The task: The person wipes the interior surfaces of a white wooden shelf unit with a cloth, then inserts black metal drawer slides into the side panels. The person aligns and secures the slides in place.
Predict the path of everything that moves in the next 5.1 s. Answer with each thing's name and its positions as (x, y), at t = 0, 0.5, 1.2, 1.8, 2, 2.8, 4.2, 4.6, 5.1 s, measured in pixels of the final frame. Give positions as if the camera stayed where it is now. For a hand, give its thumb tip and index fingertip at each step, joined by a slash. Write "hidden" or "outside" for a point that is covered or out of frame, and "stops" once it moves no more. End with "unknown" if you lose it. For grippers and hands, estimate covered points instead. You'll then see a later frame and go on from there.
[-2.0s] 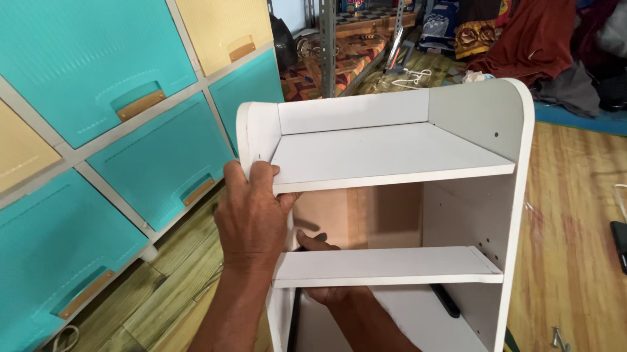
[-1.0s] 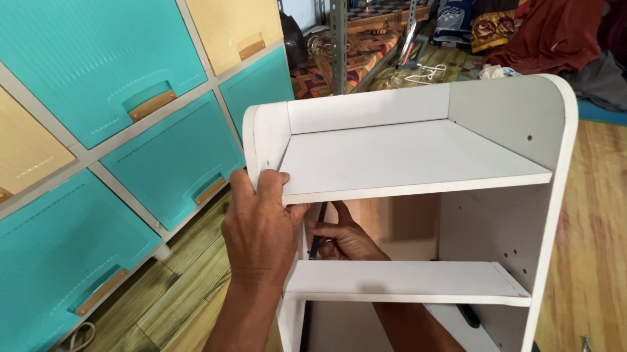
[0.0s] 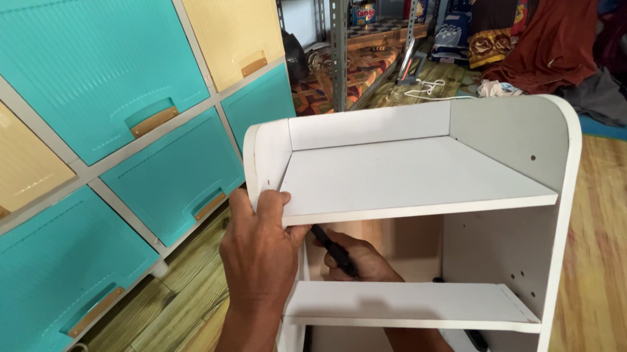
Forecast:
black drawer slide: (333, 249) (310, 261) (294, 291) (293, 293) (293, 295) (296, 288) (306, 275) (297, 295) hidden
right hand: (333, 232)/(323, 244) (315, 242)/(314, 246) (305, 252)/(293, 259) (302, 254)/(294, 267) (306, 255)/(293, 261) (300, 249)/(291, 245) (310, 249)/(293, 234) (300, 246)/(289, 241) (290, 273)/(291, 240)

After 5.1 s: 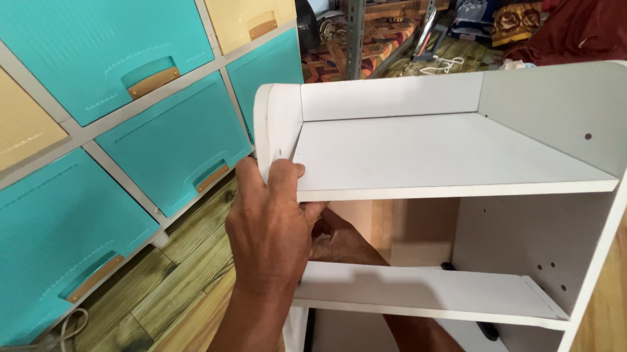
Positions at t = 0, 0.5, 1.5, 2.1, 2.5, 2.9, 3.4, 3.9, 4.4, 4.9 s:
white wooden shelf unit: (436, 228) (430, 242) (409, 244) (413, 278) (416, 331) outside outside outside (382, 317) (388, 317)
left hand: (325, 200)/(292, 171) (316, 224)/(291, 188) (317, 240)/(287, 211) (315, 283)/(280, 236) outside/(267, 297) outside/(257, 341) outside outside outside outside
right hand: (297, 250)/(298, 217) (311, 243)/(305, 218) outside (408, 253)/(366, 269) (401, 348)/(368, 349) outside outside outside outside/(419, 349) outside

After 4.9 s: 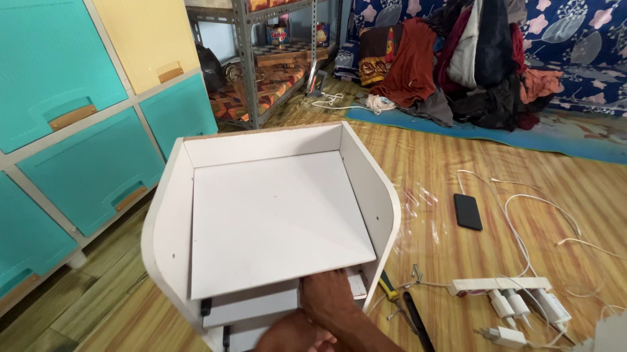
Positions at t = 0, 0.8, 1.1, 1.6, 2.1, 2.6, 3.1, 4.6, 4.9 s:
left hand: (318, 322)/(324, 327) (310, 276)/(316, 280) (318, 284)/(317, 283) (337, 311)/(337, 314) (337, 306)/(333, 307) (320, 295)/(315, 295) (330, 302)/(327, 306) (324, 285)/(334, 291) (314, 295)/(317, 296)
right hand: (305, 280)/(307, 273) (317, 290)/(319, 282) (331, 289)/(330, 283) (343, 323)/(341, 323) (345, 323)/(341, 305) (333, 303)/(334, 290) (341, 309)/(345, 310) (325, 314)/(328, 298) (335, 302)/(336, 286)

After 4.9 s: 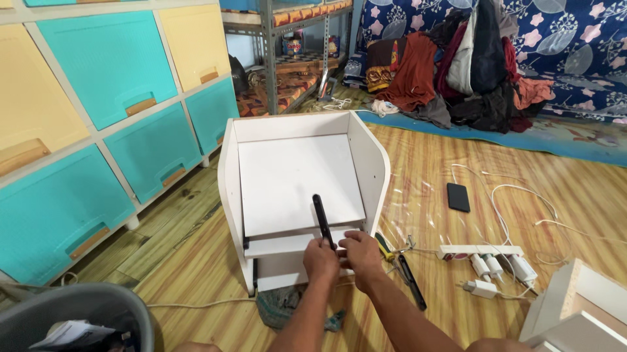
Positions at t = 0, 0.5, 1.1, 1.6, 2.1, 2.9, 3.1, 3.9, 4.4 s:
black drawer slide: (322, 221) (324, 226) (328, 253) (336, 234) (347, 222) (347, 206) (347, 204) (358, 208) (346, 197)
left hand: (326, 238)/(328, 241) (327, 233)/(334, 237) (325, 261)/(330, 264) (336, 236)/(340, 243) (347, 222)/(349, 226) (350, 206)/(361, 211) (349, 207)/(357, 210) (342, 193)/(350, 192) (345, 197)/(348, 194)
right hand: (342, 239)/(343, 232) (341, 223)/(335, 224) (349, 213)/(345, 219) (357, 185)/(359, 195) (363, 206)/(355, 194) (355, 196)/(360, 199) (362, 193)/(364, 195) (364, 213)/(361, 195) (375, 197)/(362, 185)

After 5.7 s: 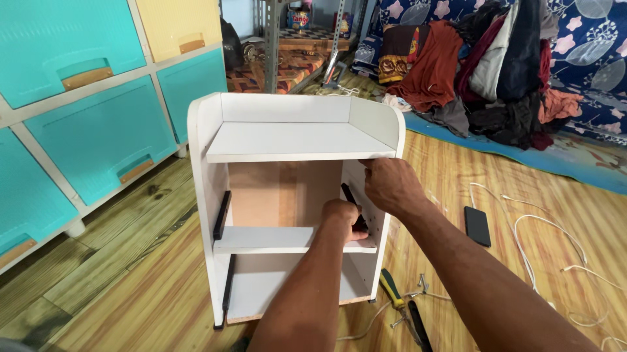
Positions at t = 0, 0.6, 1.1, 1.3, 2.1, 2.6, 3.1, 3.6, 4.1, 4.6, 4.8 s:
left hand: (359, 208)/(360, 207) (362, 206)/(362, 206) (360, 205)/(361, 206) (358, 206)/(359, 206) (360, 201)/(358, 205) (401, 211)/(384, 219) (398, 231)/(378, 217) (355, 233)/(365, 240) (355, 224)/(366, 232) stops

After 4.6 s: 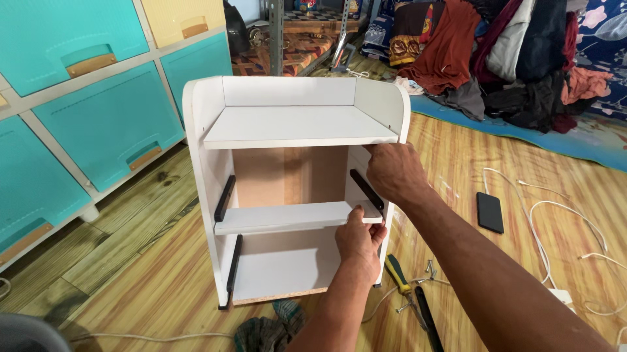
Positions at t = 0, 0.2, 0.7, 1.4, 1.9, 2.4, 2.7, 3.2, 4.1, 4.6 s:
white wooden shelf unit: (297, 186) (299, 184) (296, 188) (308, 225) (307, 229) (301, 236) (300, 232) (293, 229) stops
left hand: (358, 208)/(370, 214) (360, 209)/(371, 215) (361, 210)/(371, 220) (374, 263)/(382, 267) (359, 258)/(372, 280) (363, 254)/(352, 257) (356, 258)/(352, 260) (356, 266)/(354, 270) (433, 330)/(433, 332) (431, 323)/(427, 327)
right hand: (381, 158)/(363, 148) (380, 157)/(367, 151) (377, 161)/(364, 152) (390, 238)/(388, 239) (365, 260)/(374, 258) (361, 268)/(369, 251) (365, 268)/(367, 259) (361, 294)/(367, 273) outside/(437, 343) (429, 340)/(423, 341)

